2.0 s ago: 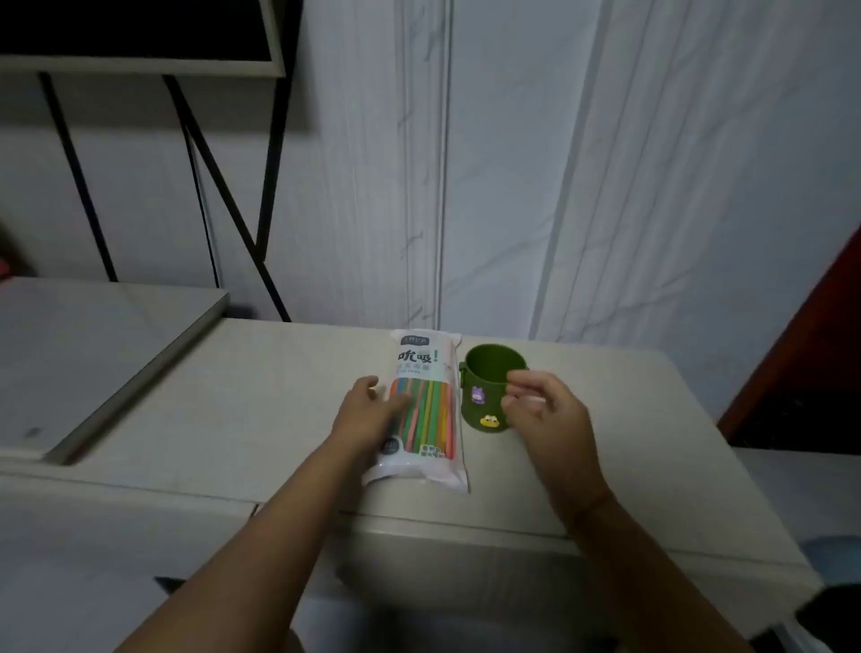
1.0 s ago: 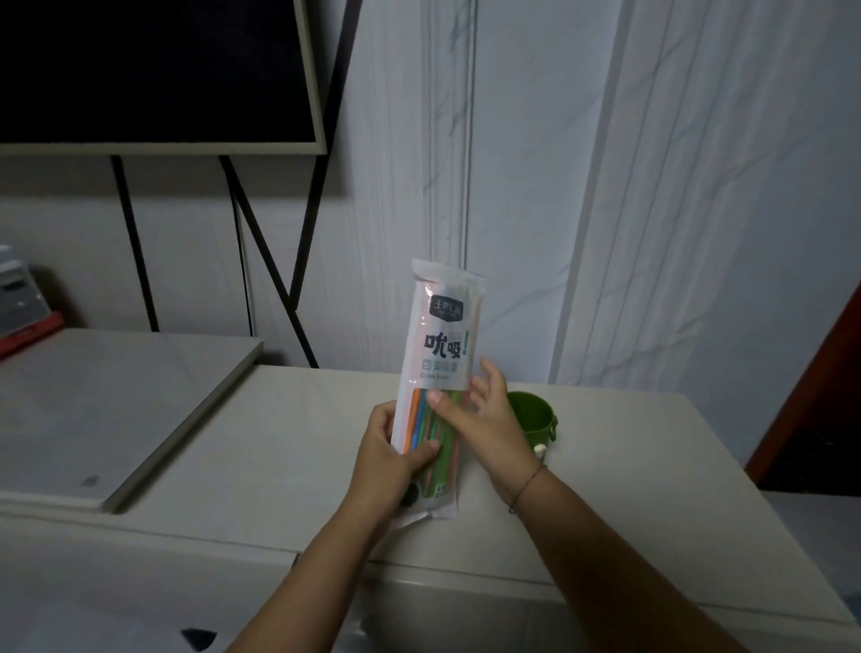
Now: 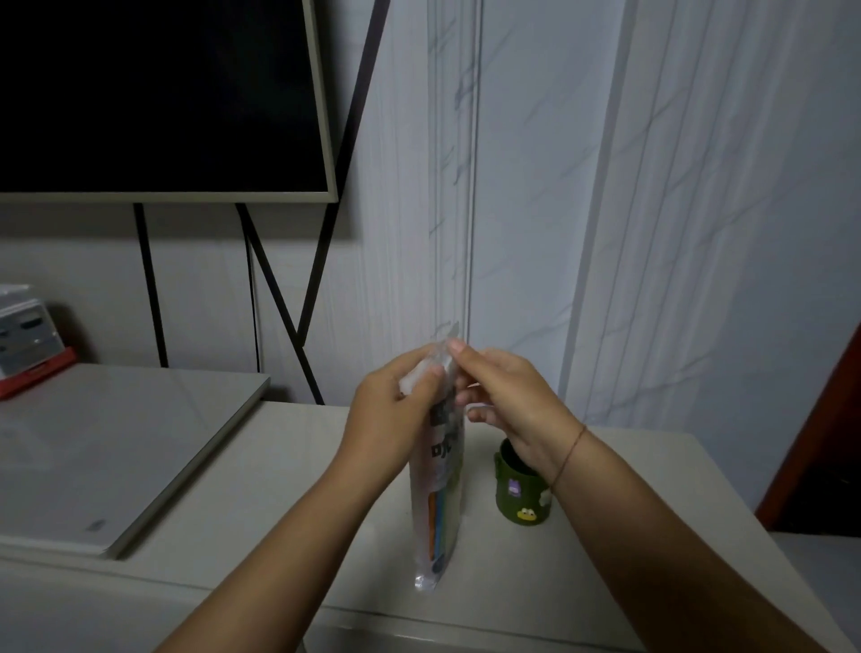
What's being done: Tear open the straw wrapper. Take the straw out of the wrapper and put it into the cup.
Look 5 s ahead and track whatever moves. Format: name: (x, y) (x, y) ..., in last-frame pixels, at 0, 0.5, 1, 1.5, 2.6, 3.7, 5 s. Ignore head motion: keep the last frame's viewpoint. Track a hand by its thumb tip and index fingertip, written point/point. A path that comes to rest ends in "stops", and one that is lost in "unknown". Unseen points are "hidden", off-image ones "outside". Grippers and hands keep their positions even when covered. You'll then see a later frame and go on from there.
white plastic straw package: (437, 464) (436, 479) (432, 481) (438, 479) (462, 452) (398, 412) (369, 448)
left hand: (439, 360)/(448, 338) (443, 362)/(462, 370) (440, 371)/(441, 396) (447, 375)/(455, 404) (462, 352)/(468, 412) (447, 433)/(424, 401) (417, 441)/(400, 425)
right hand: (449, 340)/(449, 370) (443, 358)/(448, 378) (442, 381)/(444, 395) (456, 390)/(456, 400) (521, 376)/(508, 370) (530, 440)/(502, 426) (529, 439)/(523, 440)

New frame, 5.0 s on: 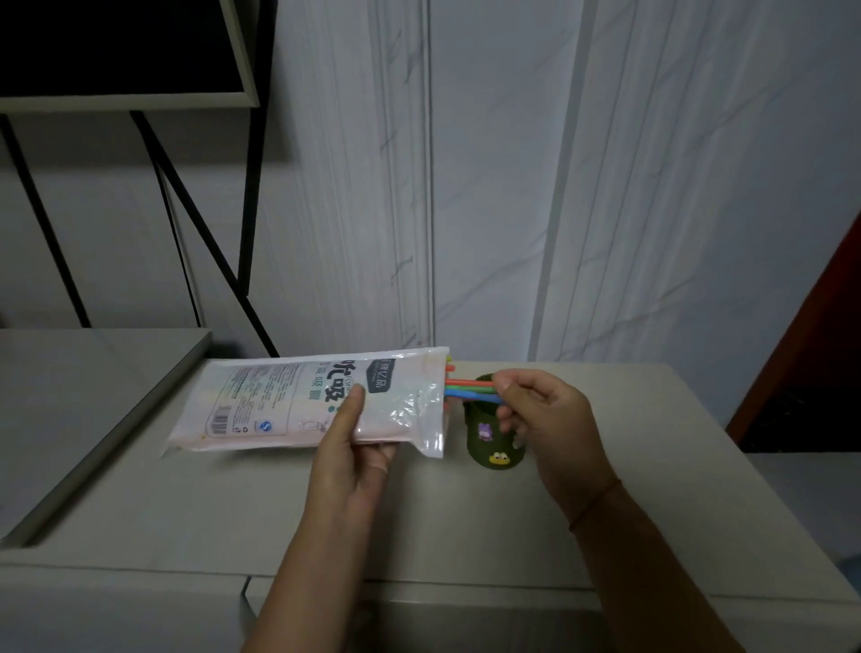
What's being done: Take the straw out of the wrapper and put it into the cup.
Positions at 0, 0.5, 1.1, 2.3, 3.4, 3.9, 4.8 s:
white plastic straw package: (316, 401) (311, 412) (298, 421) (314, 420) (349, 388) (349, 401) (348, 438)
bunch of orange, green, pink and blue straws: (471, 390) (483, 389) (497, 389) (640, 373) (581, 371) stops
left hand: (368, 389)/(350, 372) (366, 392)/(349, 376) (353, 394)/(336, 382) (370, 397)/(355, 388) (420, 392)/(407, 370) (435, 415)/(412, 385) (398, 422)/(378, 404)
right hand: (500, 379)/(492, 380) (484, 378)/(481, 367) (496, 372)/(485, 368) (627, 353)/(627, 360) (528, 408)/(497, 409) (523, 410)/(505, 397) (525, 402)/(516, 396)

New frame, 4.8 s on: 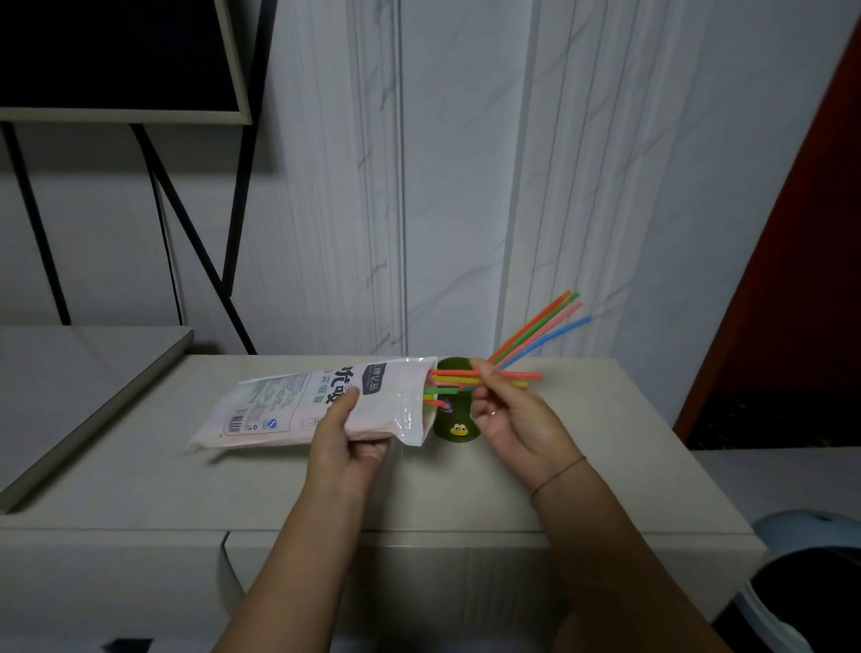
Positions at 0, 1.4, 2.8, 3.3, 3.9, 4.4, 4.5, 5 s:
white plastic straw package: (323, 404) (303, 409) (305, 383) (285, 400) (278, 407) (304, 406) (294, 408) (308, 402)
bunch of red-orange and yellow straws: (478, 378) (572, 352) (529, 339) stops
bunch of green, yellow and orange straws: hidden hidden hidden (449, 383) (482, 379) (521, 362) (540, 357) (545, 341)
left hand: (368, 388)/(351, 378) (350, 385)/(336, 382) (372, 376)/(357, 366) (351, 382)/(332, 378) (343, 383)/(320, 383) (362, 388)/(344, 385) (356, 388)/(338, 385) (363, 386)/(346, 381)
right hand: (475, 366)/(467, 361) (578, 335)/(571, 336) (433, 395)/(432, 390) (484, 375)/(476, 377) (491, 367)/(485, 367) (483, 354)/(479, 355) (518, 343)/(515, 346) (517, 343)/(512, 350)

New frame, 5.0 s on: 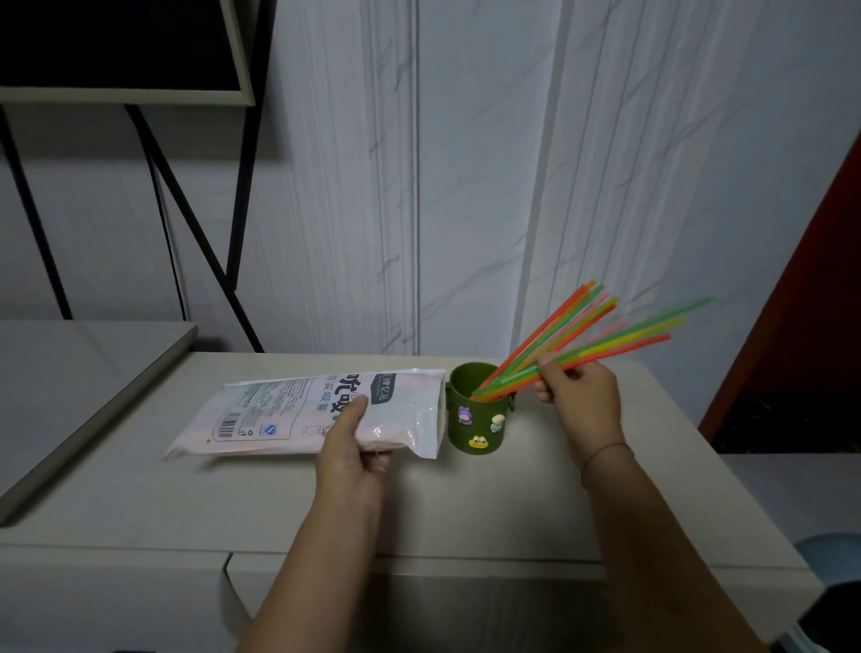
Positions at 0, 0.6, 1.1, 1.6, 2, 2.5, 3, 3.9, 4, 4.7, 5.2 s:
white plastic straw package: (316, 413) (317, 408) (319, 405) (314, 356) (315, 357) (331, 404) (323, 411) (304, 422) (305, 422) (293, 415) (308, 418)
bunch of green, yellow and orange straws: (581, 354) (552, 354) (544, 352) (554, 351) stops
bunch of thick purple and pink straws: hidden hidden hidden hidden (487, 410) (470, 390) (467, 396) (464, 393) (467, 392) (479, 398) (519, 378)
left hand: (376, 397)/(357, 389) (378, 392)/(357, 384) (378, 391)/(361, 380) (402, 379)/(382, 356) (404, 382)/(380, 357) (386, 389)/(373, 379) (377, 392)/(360, 383) (363, 400)/(346, 394) (366, 399)/(347, 394) (354, 394)/(339, 389) (369, 398)/(353, 392)
right hand: (545, 352)/(539, 359) (534, 353)/(533, 358) (517, 369)/(522, 375) (484, 385)/(446, 390) (482, 389)/(457, 385) (478, 383)/(474, 381) (482, 383)/(480, 375) (507, 377)/(493, 378) (507, 369)/(482, 379) (530, 378)/(524, 376) (506, 366)/(500, 366)

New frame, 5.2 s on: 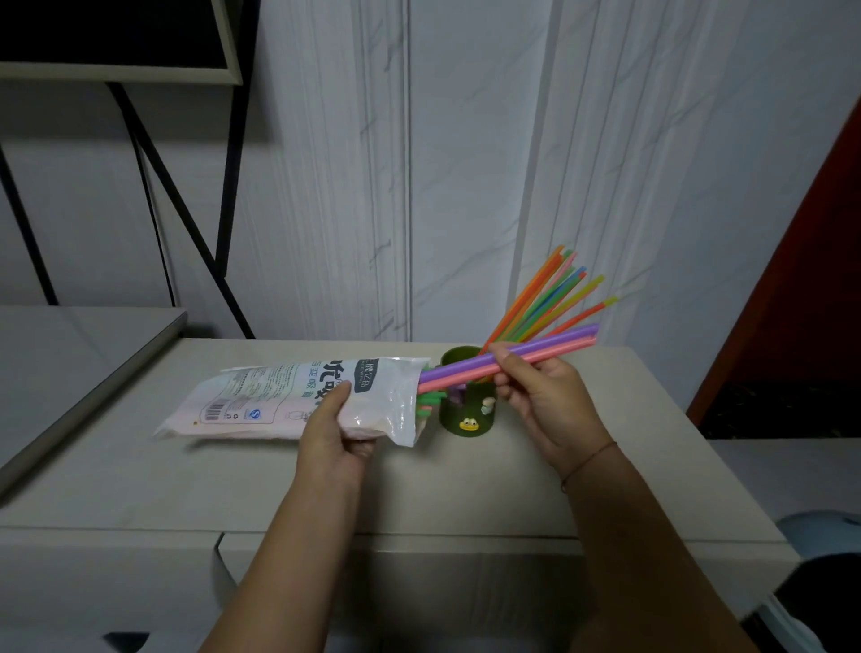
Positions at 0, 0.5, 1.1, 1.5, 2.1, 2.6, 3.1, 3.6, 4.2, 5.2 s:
white plastic straw package: (299, 400) (292, 405) (306, 401) (304, 400) (308, 403) (300, 405) (284, 404) (314, 405) (276, 413) (302, 406)
bunch of thick purple and pink straws: (509, 358) (546, 347) (514, 347) (517, 348) (517, 336) stops
bunch of green straws with a purple one: hidden hidden hidden hidden (450, 388) (459, 381) (471, 371) (501, 372) (579, 356) (543, 337)
left hand: (361, 381)/(344, 375) (349, 383)/(333, 381) (359, 380)/(340, 376) (361, 380)/(343, 376) (366, 379)/(347, 376) (357, 383)/(342, 376) (347, 381)/(334, 378) (371, 385)/(355, 379) (339, 381)/(327, 381) (358, 383)/(340, 380)
right hand: (496, 347)/(491, 347) (533, 339)/(533, 346) (512, 344)/(508, 345) (504, 362)/(503, 385) (461, 381)/(460, 376) (456, 370)/(454, 365) (491, 359)/(490, 357) (443, 366)/(440, 362) (562, 335)/(560, 343) (495, 349)/(494, 364)

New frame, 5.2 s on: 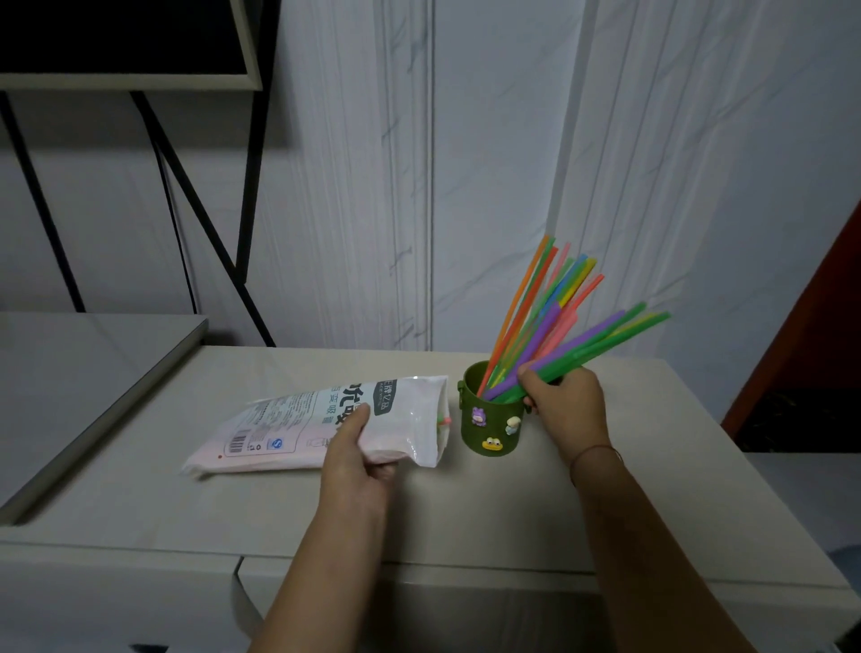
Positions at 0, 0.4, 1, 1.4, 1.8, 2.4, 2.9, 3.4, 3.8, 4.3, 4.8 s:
white plastic straw package: (323, 425) (333, 419) (351, 414) (354, 413) (350, 420) (326, 405) (325, 371) (317, 414) (319, 421) (310, 426) (317, 428)
bunch of green straws with a purple one: (576, 354) (564, 348) (528, 326) (521, 324) stops
bunch of green, yellow and pink straws: hidden hidden hidden hidden hidden hidden hidden (481, 429) (474, 425) (481, 411) (524, 405)
left hand: (380, 402)/(361, 397) (387, 400)/(371, 392) (403, 395)/(387, 388) (404, 394)/(391, 387) (401, 399)/(387, 393) (395, 403)/(376, 390) (423, 399)/(393, 379) (396, 410)/(373, 402) (391, 411)/(373, 400) (377, 412)/(361, 400) (376, 407)/(356, 401)
right hand: (523, 367)/(522, 382) (515, 366)/(522, 368) (525, 336)/(531, 332) (519, 343)/(520, 353) (519, 370)/(519, 379) (482, 417)/(463, 429) (487, 425)/(459, 429) (482, 419)/(471, 419) (478, 418)/(473, 407) (515, 393)/(504, 387) (515, 388)/(505, 386)

